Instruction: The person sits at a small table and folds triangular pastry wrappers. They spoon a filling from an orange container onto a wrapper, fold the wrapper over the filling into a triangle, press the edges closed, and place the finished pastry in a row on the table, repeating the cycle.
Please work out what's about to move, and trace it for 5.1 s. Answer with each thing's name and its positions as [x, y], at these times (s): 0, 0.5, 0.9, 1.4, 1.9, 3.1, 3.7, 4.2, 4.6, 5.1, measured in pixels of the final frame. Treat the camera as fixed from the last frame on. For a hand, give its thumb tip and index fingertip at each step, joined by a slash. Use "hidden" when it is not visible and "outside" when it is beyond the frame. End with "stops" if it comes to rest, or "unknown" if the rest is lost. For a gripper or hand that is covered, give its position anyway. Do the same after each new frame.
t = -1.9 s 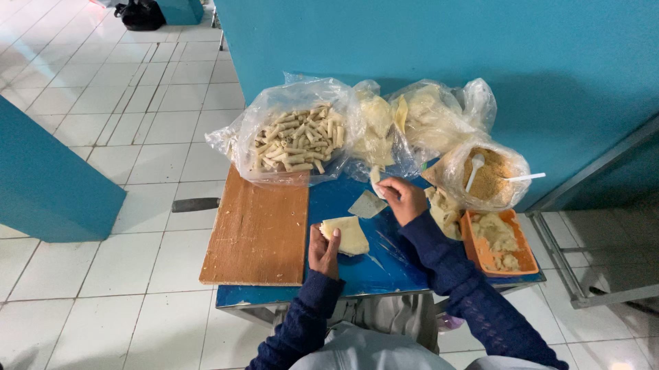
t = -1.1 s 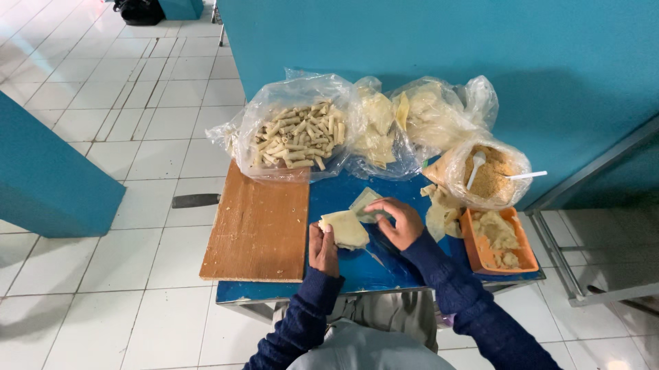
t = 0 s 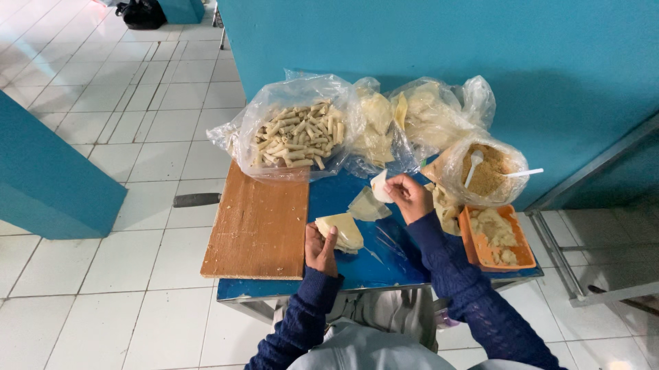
thin pastry wrapper: [380, 187] [366, 206] [368, 205] [368, 205] [368, 205] [368, 205] [368, 205] [368, 205] hidden hidden
thin pastry wrapper: hidden hidden hidden hidden [350, 217] [347, 226] [351, 221] [393, 193] [368, 209] [370, 207]
left hand: [332, 228]/[328, 221] [333, 230]/[327, 223] [339, 226]/[333, 220] [343, 228]/[335, 220] [346, 231]/[338, 225] [347, 231]/[339, 219] [347, 239]/[341, 220] [330, 230]/[328, 223] [329, 232]/[328, 224] [335, 234]/[336, 225]
right hand: [380, 183]/[382, 182] [373, 221]/[373, 217] [369, 218]/[366, 213] [353, 228]/[352, 230] [360, 221]/[358, 224] [363, 233]/[358, 229] [355, 226]/[356, 221] [395, 184]/[392, 183] [374, 218]/[372, 215] [348, 242]/[351, 226]

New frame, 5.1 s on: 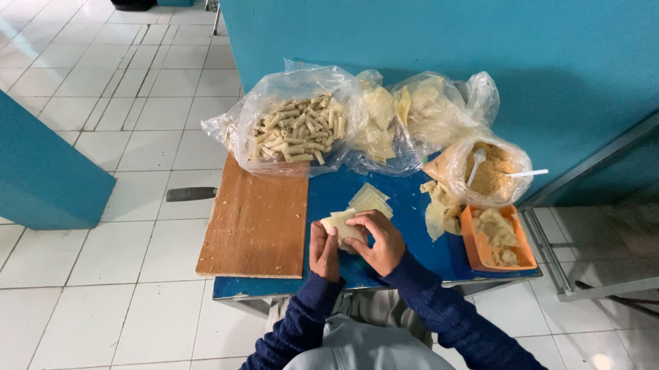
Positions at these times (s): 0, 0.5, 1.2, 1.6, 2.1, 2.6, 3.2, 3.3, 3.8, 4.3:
thin pastry wrapper: hidden hidden hidden hidden hidden hidden [352, 227] [354, 229] [357, 229] [371, 224]
left hand: [332, 230]/[333, 221] [326, 228]/[331, 223] [321, 231]/[322, 221] [338, 232]/[335, 224] [324, 230]/[323, 223] [329, 234]/[326, 221] [351, 235]/[339, 223] [348, 235]/[337, 223] [346, 234]/[338, 223] [332, 230]/[322, 217]
right hand: [347, 239]/[350, 223] [374, 202]/[372, 199] [377, 224]/[375, 221] [350, 238]/[354, 224] [384, 212]/[382, 208] [378, 225]/[375, 218] [363, 230]/[363, 228] [364, 227]/[361, 226] [367, 225]/[363, 225] [378, 235]/[376, 231]

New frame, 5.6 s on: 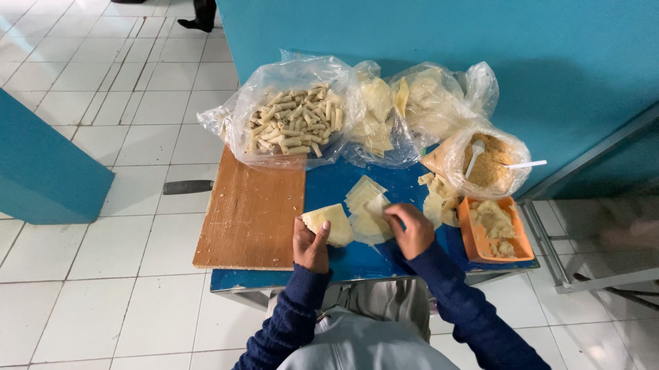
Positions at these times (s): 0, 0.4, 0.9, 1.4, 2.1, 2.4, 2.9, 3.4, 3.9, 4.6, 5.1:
stack of triangular pastry wrappers: [328, 223] [330, 223] [344, 225] [341, 230] [329, 224] [346, 227] [346, 230] [342, 228] [346, 235] [318, 223] [338, 227]
thin pastry wrapper: [379, 208] [371, 227] hidden hidden hidden hidden hidden hidden hidden hidden hidden
thin pastry wrapper: hidden hidden hidden [373, 210] [372, 236] hidden hidden hidden hidden hidden hidden
thin pastry wrapper: hidden hidden hidden hidden hidden hidden hidden hidden [347, 226] [371, 240] [368, 247]
left hand: [326, 223]/[318, 210] [318, 224]/[315, 213] [337, 232]/[331, 218] [338, 230]/[331, 215] [322, 228]/[316, 214] [325, 229]/[332, 220] [329, 229]/[338, 219] [339, 228]/[335, 216] [349, 235]/[338, 221] [316, 224]/[307, 212] [324, 227]/[326, 217]
right hand: [391, 216]/[391, 212] [376, 243]/[375, 238] [354, 239]/[356, 224] [386, 210]/[385, 209] [375, 252]/[373, 245] [354, 244]/[359, 227] [358, 230]/[361, 223] [352, 243]/[355, 229] [363, 232]/[358, 229] [385, 252]/[380, 246] [380, 245]/[377, 234]

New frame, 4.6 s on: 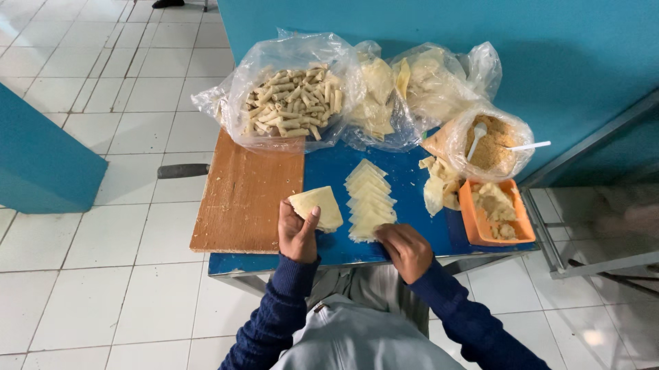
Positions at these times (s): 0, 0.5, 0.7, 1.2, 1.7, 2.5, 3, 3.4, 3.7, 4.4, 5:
stack of triangular pastry wrappers: [317, 208] [338, 212] [347, 214] [339, 215] [288, 210] [281, 211] stops
thin pastry wrapper: hidden hidden hidden [374, 203] [370, 232] [374, 238] stops
left hand: [315, 209]/[306, 197] [324, 212]/[325, 202] [327, 210]/[335, 202] [336, 214]/[330, 201] [283, 207]/[260, 181] [367, 269]/[374, 241] [365, 270]/[370, 243] [362, 269]/[368, 243] [362, 269]/[368, 242] [363, 270]/[368, 242] [366, 268]/[365, 237]
right hand: [384, 237]/[380, 231] [380, 229]/[377, 218] [353, 227]/[356, 212] [389, 200]/[388, 197] [390, 231]/[384, 225] [426, 231]/[426, 226] [456, 248]/[481, 203] [453, 246]/[469, 196] [455, 244]/[479, 204] [471, 248]/[494, 222] [397, 242]/[376, 227]

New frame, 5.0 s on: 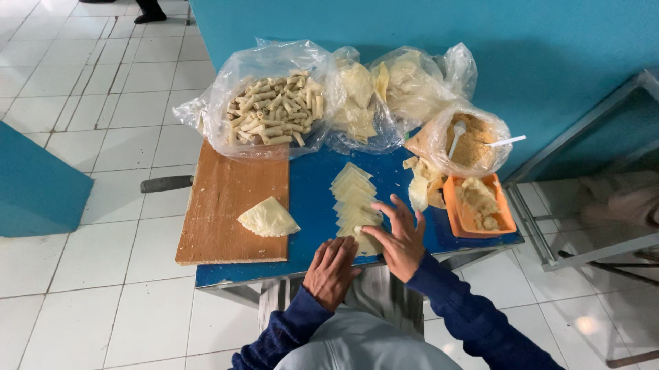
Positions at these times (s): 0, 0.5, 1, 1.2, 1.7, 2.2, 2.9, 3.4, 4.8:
left hand: [358, 271]/[355, 240] [359, 270]/[354, 240] [361, 267]/[353, 244] [366, 268]/[353, 246] [360, 272]/[353, 244] [359, 269]/[353, 243] [367, 269]/[351, 244] [363, 260]/[347, 230] [360, 234]/[346, 214]
right hand: [387, 243]/[365, 229] [398, 231]/[376, 219] [389, 236]/[359, 228] [387, 229]/[359, 220] [388, 229]/[355, 216] [401, 230]/[373, 216] [391, 224]/[360, 212] [380, 226]/[352, 205] [383, 201]/[359, 180]

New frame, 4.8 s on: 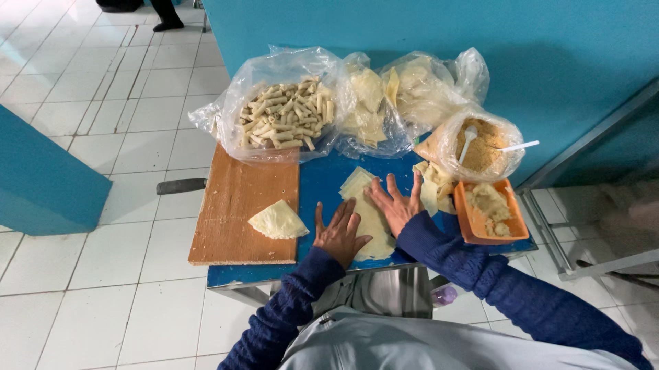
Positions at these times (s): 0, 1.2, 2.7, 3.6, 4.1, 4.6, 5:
left hand: [370, 238]/[355, 218] [370, 216]/[354, 187] [359, 216]/[347, 191] [363, 211]/[351, 184] [362, 208]/[350, 184] [359, 229]/[350, 196] [348, 253]/[342, 219]
right hand: [393, 205]/[368, 184] [390, 191]/[352, 175] [478, 243]/[474, 236] [375, 174]/[356, 159] [445, 165]/[428, 154] [475, 151]/[472, 147] [456, 150]/[468, 137]

